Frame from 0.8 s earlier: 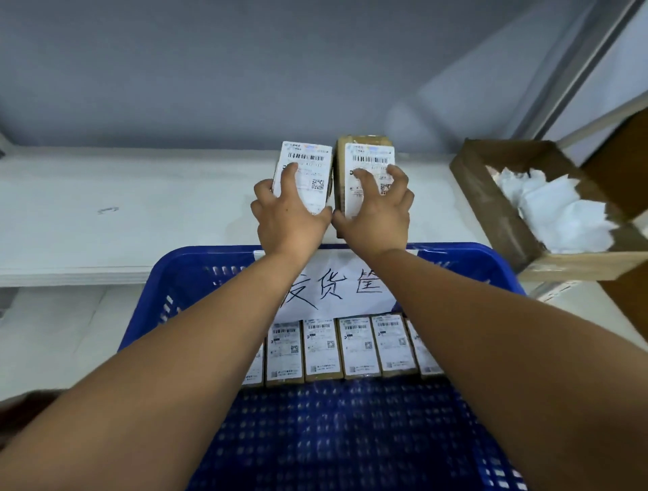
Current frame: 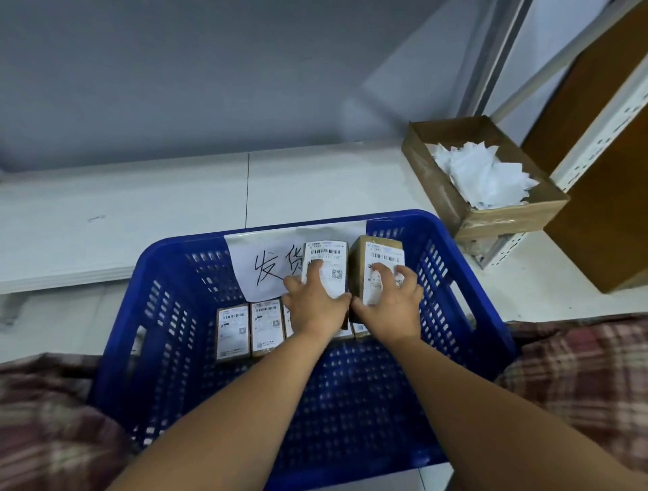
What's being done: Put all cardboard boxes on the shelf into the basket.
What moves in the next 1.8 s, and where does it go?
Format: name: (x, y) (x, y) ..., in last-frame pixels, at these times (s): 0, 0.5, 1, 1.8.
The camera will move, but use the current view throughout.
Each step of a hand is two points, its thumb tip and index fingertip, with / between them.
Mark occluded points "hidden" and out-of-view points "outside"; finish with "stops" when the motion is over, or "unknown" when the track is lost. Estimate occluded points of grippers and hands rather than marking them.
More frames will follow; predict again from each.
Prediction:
small cardboard box with white label: (324, 273) (330, 321) (346, 363) (308, 367)
small cardboard box with white label: (380, 273) (378, 320) (391, 362) (354, 368)
left hand: (347, 289)/(320, 258) (352, 335)/(321, 310) (373, 384)/(335, 346) (332, 389)/(297, 346)
right hand: (352, 295)/(375, 264) (360, 344)/(374, 309) (372, 386)/(388, 345) (334, 397)/(352, 346)

